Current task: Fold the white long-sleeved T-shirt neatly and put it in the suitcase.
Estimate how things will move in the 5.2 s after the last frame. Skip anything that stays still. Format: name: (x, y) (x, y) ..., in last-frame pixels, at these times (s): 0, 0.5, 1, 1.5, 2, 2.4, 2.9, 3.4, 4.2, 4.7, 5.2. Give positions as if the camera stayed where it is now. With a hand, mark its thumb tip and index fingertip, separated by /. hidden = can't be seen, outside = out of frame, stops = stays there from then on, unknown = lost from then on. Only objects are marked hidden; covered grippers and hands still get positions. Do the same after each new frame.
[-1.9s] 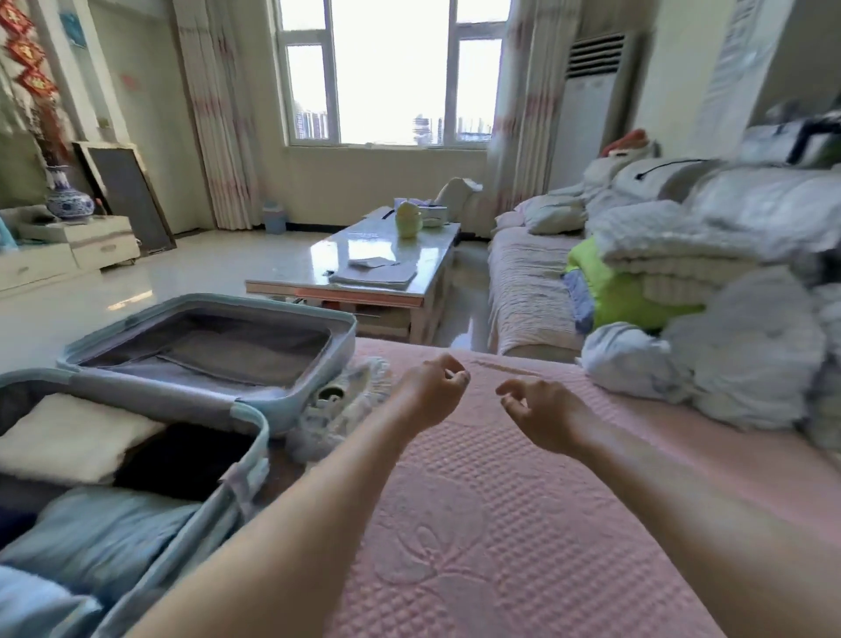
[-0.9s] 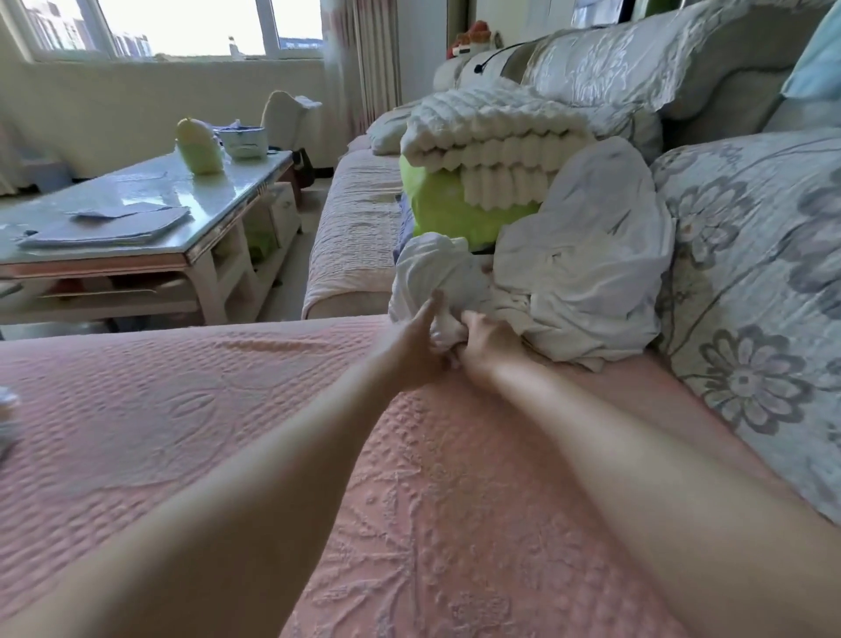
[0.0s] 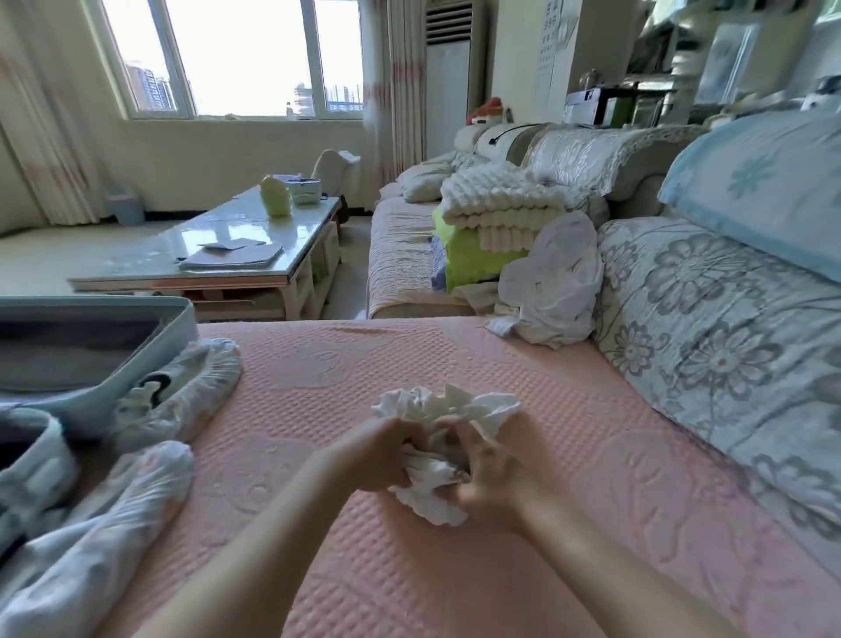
white long-sleeved T-shirt: (436, 441) (425, 523) (390, 524) (329, 554) (367, 550) (368, 603) (380, 589) (381, 596) (377, 523) (382, 537) (388, 496)
left hand: (412, 481)/(422, 455) (390, 529)/(405, 447) (282, 504)/(312, 488) (166, 581)/(202, 579) (315, 601)/(351, 552) outside (343, 492)/(377, 487) (325, 507)/(360, 520) (288, 384)/(297, 372) (357, 524)/(336, 497) (236, 478)/(264, 468)
right hand: (432, 483)/(431, 429) (465, 538)/(462, 446) (428, 529)/(446, 517) (443, 515)/(420, 505) (428, 556)/(425, 535) (434, 523)/(467, 551) (445, 489)/(420, 473) (433, 471)/(403, 435) (416, 382)/(411, 361) (385, 485)/(374, 465) (498, 482)/(500, 454)

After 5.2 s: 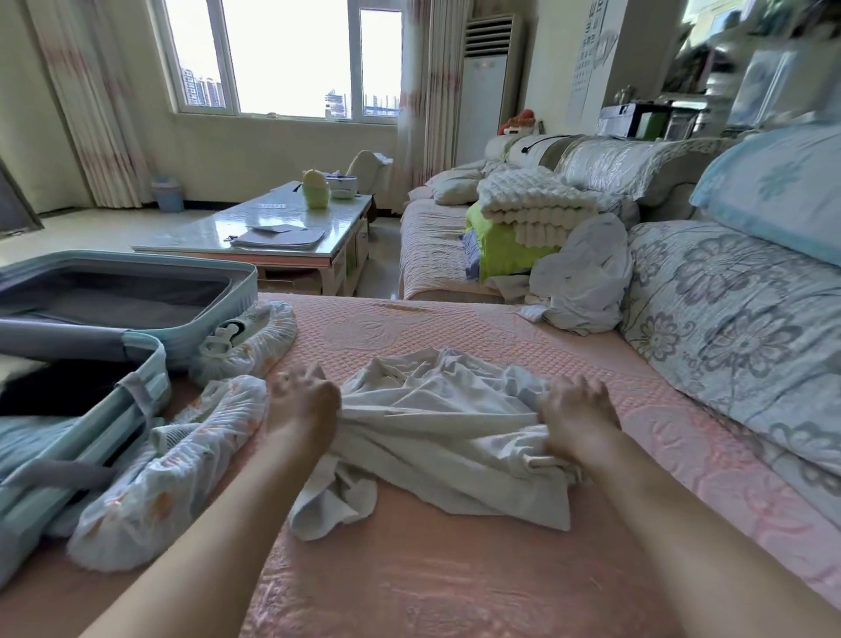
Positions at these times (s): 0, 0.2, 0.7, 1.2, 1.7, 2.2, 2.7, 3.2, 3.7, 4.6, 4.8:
white long-sleeved T-shirt: (440, 431) (448, 429) (451, 429) (434, 449) (443, 433) (436, 428) (436, 503) (449, 490) (477, 473) (481, 439) (495, 430)
left hand: (318, 398)/(338, 396) (415, 452)/(435, 446) (414, 434)/(429, 442) (432, 566)/(448, 492) (363, 464)/(392, 421) (412, 482)/(416, 442) (417, 546)/(399, 571) (480, 404)/(489, 404) (511, 392)/(522, 396) (468, 326)/(473, 327) (493, 309)/(494, 311)
right hand: (539, 424)/(541, 403) (494, 441)/(474, 412) (530, 469)/(526, 471) (512, 497)/(479, 484) (568, 422)/(553, 436) (494, 530)/(471, 468) (518, 519)/(496, 532) (547, 400)/(543, 381) (610, 404)/(602, 396) (536, 364)/(547, 364) (575, 348)/(579, 352)

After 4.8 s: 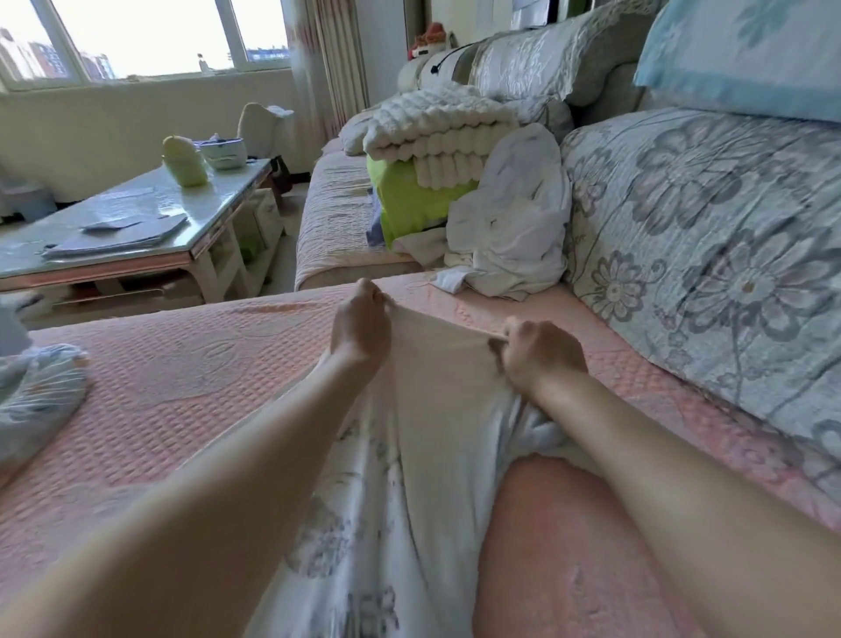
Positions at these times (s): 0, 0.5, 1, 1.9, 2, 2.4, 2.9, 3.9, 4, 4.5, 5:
white long-sleeved T-shirt: (401, 487) (393, 505) (318, 579) (320, 592) (322, 586) (308, 520) (282, 537) (291, 493) (292, 492) (306, 493) (351, 486)
left hand: (375, 298)/(379, 299) (333, 363)/(372, 347) (174, 524)/(153, 485) (124, 523)/(138, 510) (116, 470)/(133, 471) (96, 392)/(99, 364) (8, 457)/(37, 443) (119, 381)/(138, 375) (123, 386)/(138, 380) (164, 418)/(171, 380) (315, 406)/(300, 370)
right hand: (502, 335)/(511, 337) (455, 385)/(437, 372) (282, 449)/(241, 420) (323, 431)/(321, 435) (314, 408)/(320, 414) (267, 334)/(291, 296) (270, 406)/(274, 395) (277, 324)/(290, 335) (271, 329)/(278, 331) (309, 383)/(297, 376) (415, 327)/(413, 314)

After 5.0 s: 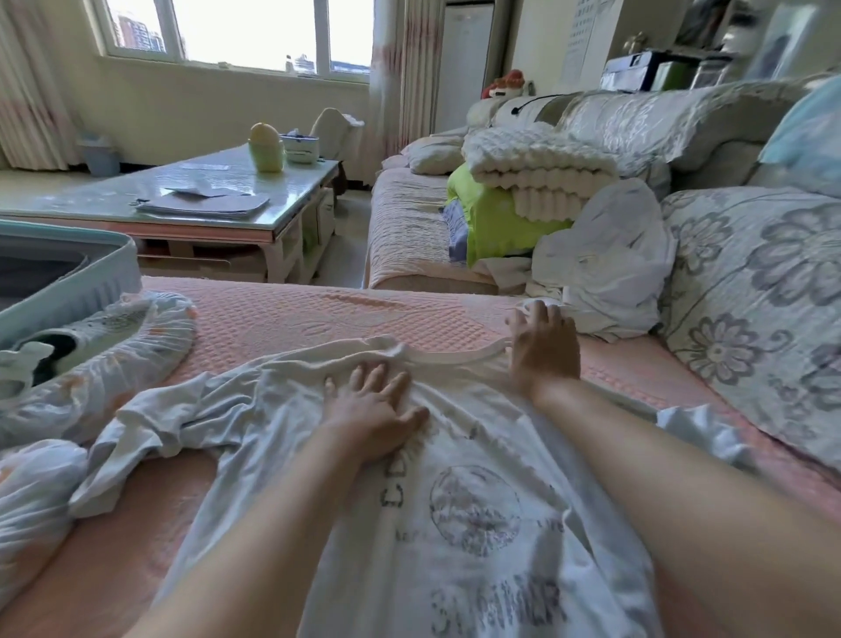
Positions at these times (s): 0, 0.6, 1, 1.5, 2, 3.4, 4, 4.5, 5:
white long-sleeved T-shirt: (440, 493) (445, 511) (431, 624) outside outside outside (378, 594) outside outside
left hand: (424, 404)/(405, 366) (452, 418)/(436, 372) (538, 587)/(519, 547) outside outside outside/(433, 617) outside/(345, 635) outside outside
right hand: (523, 347)/(520, 334) (541, 410)/(529, 375) (589, 563)/(564, 530) outside outside outside outside outside outside/(824, 614)

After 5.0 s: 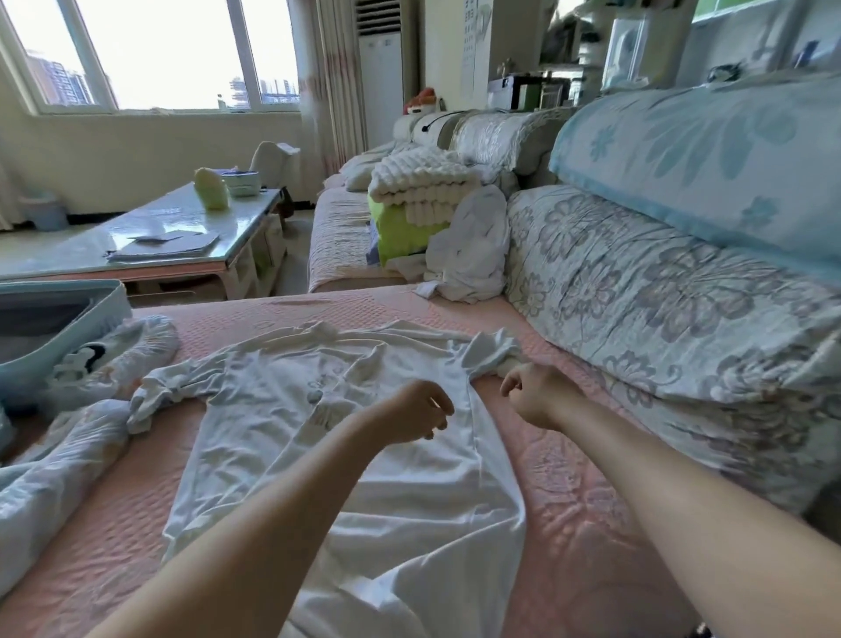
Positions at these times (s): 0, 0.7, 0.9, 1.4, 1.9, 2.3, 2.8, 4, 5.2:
white long-sleeved T-shirt: (355, 467) (363, 396) (364, 391) (363, 372) (401, 397) (394, 393) (366, 407) (323, 455) (307, 491)
left hand: (435, 414)/(450, 418) (479, 361)/(484, 370) (487, 361)/(498, 371) (465, 343)/(471, 340) (446, 326)/(447, 330) (406, 314)/(418, 304) (328, 327)/(315, 324) (281, 404)/(286, 384) (120, 569)/(144, 585)
right hand: (516, 392)/(498, 398) (544, 346)/(538, 351) (556, 341)/(546, 348) (535, 365)/(529, 369) (493, 338)/(500, 340) (479, 321)/(472, 308) (402, 318)/(408, 315) (301, 421)/(310, 400) (301, 519)/(288, 515)

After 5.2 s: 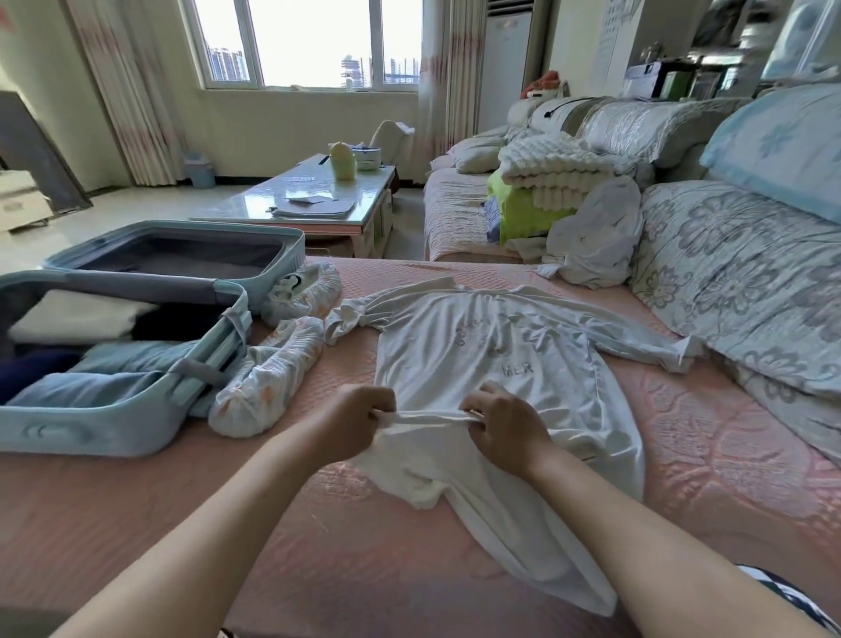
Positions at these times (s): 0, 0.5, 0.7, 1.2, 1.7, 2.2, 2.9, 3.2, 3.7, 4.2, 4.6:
white long-sleeved T-shirt: (480, 401) (482, 424) (469, 408) (483, 421) (488, 425) (480, 410) (478, 378) (492, 362) (506, 319) (493, 322) (493, 342)
left hand: (366, 418)/(389, 429) (446, 459)/(440, 446) (518, 509)/(518, 441) (520, 526)/(539, 537) (582, 557)/(597, 496) (618, 491)/(606, 445) (474, 418)/(476, 406) (458, 362)/(467, 366) (503, 292)/(501, 261) (442, 346)/(456, 346) (430, 373)/(433, 374)
right hand: (475, 420)/(464, 415) (496, 464)/(513, 425) (524, 503)/(561, 438) (675, 511)/(665, 494) (658, 504)/(686, 469) (644, 412)/(642, 430) (560, 414)/(541, 374) (546, 360)/(546, 360) (539, 307)/(554, 273) (532, 361)/(511, 332) (554, 377)/(533, 377)

